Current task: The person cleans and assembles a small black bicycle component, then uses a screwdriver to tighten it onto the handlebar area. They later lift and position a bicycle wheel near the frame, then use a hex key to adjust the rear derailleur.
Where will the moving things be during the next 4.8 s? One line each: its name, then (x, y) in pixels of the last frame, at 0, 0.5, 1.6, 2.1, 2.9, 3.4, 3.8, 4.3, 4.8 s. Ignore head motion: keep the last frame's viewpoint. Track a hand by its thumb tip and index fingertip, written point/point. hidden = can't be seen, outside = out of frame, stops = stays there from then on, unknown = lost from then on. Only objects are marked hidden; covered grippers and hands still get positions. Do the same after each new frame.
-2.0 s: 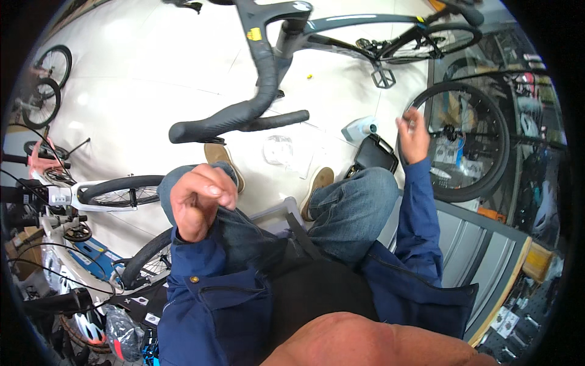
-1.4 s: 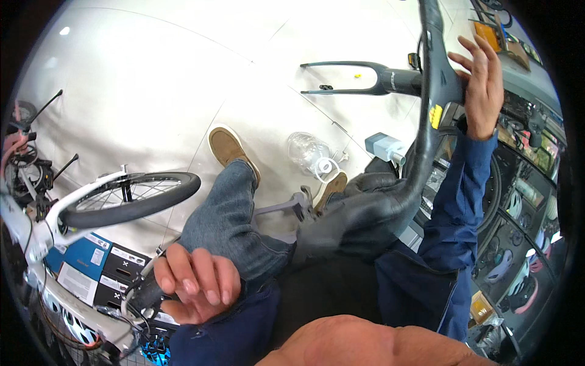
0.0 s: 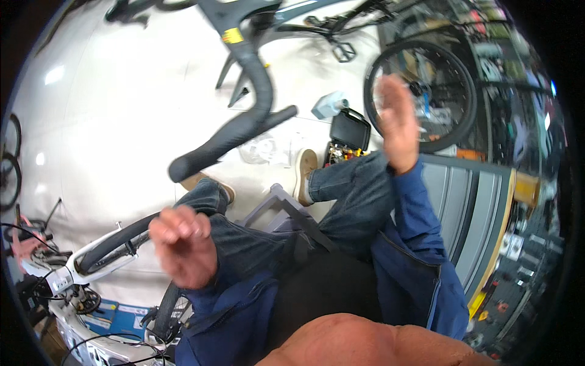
dark blue-black road bicycle with drop handlebars: (270, 23) (270, 23) (270, 23) (270, 23) (270, 23) (270, 23) (270, 23) (277, 27) outside
black bicycle wheel with disc rotor: (420, 93) (420, 93) (412, 89) (451, 95) (440, 24) (37, 115) (68, 131) (81, 102) (105, 79)
left hand: (165, 240)/(179, 231) (322, 210)/(323, 210) (261, 179)/(262, 180) (276, 181)/(279, 181) (376, 187)/(476, 250) (34, 212)/(13, 221) (26, 188)/(19, 187) unknown
right hand: (374, 111)/(385, 75) (325, 216)/(318, 199) (448, 101)/(452, 108) (483, 126)/(487, 131) unknown

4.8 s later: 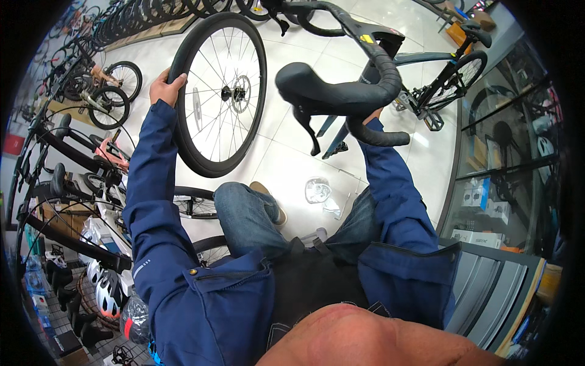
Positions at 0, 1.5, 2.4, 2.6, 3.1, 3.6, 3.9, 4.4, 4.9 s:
dark blue-black road bicycle with drop handlebars: (395, 71) (402, 61) (381, 36) (377, 34) (378, 32) (369, 36) (370, 38) (371, 35) (377, 115)
black bicycle wheel with disc rotor: (225, 93) (247, 121) (270, 121) (272, 122) (274, 120) (268, 118) (262, 119) (265, 118) (291, 126)
left hand: (184, 75)/(178, 69) (216, 90)/(223, 70) (222, 103)/(216, 93) (237, 99)/(227, 89) (264, 92)/(249, 81) (265, 87)/(248, 76) (264, 85)/(249, 77) stops
right hand: (360, 84)/(364, 82) (381, 52)/(382, 52) (357, 53)/(364, 52) (356, 51)/(365, 50) (361, 51)/(367, 51) (361, 51)/(368, 50) (364, 54)/(369, 53) (354, 63)/(367, 64) (379, 96)/(390, 82)

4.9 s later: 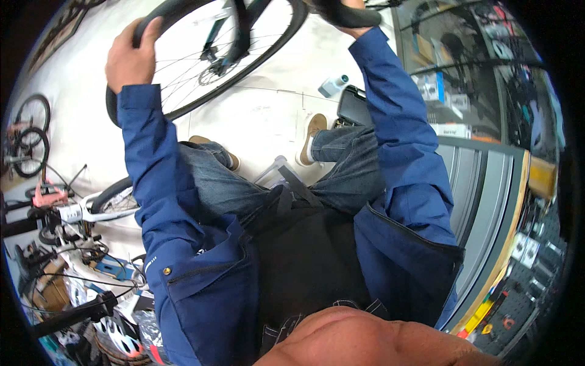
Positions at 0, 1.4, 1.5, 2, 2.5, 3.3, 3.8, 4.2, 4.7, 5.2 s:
dark blue-black road bicycle with drop handlebars: (320, 7) outside stops
black bicycle wheel with disc rotor: (210, 55) (183, 54) (184, 55) (217, 56) (211, 57) (197, 60) (197, 63) (196, 61) stops
black thru-axle rod: hidden hidden hidden (409, 143) (244, 83) (229, 82) (229, 82) (224, 78) (222, 73) (219, 73)
left hand: (160, 22)/(142, 21) (78, 46)/(75, 43) (77, 54)/(70, 52) (126, 25)/(110, 30) (147, 22)/(129, 23) (142, 22)/(126, 27) (142, 21)/(126, 27) (141, 21)/(124, 27) (144, 21)/(125, 26) (145, 21)/(129, 27)
right hand: outside (367, 163)/(365, 164) (368, 164)/(366, 166) (398, 152)/(400, 151) (257, 99)/(259, 95) (237, 98)/(243, 99) (237, 97)/(243, 96) (231, 86)/(233, 89) (223, 78)/(225, 76) (226, 69)/(217, 79)

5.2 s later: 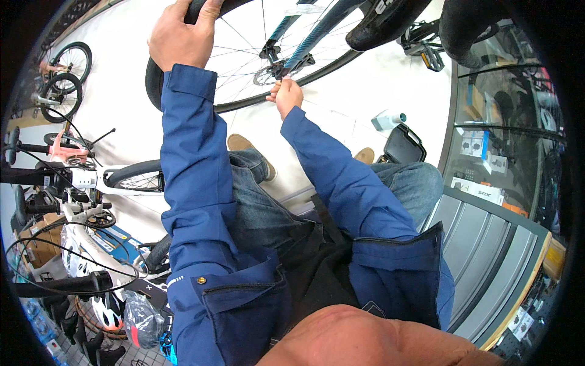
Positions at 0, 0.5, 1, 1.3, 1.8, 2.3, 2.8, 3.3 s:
left hand: outside outside (218, 4)/(195, 0) (204, 3)/(187, 2) (207, 1)/(181, 3) outside/(179, 0) outside/(169, 0) outside
right hand: (287, 75)/(276, 83) (281, 78)/(271, 87) (280, 78)/(273, 87) (281, 77)/(267, 84) (282, 76)/(272, 84) (297, 90)/(291, 94) (335, 156)/(342, 153) (420, 138)/(422, 131)

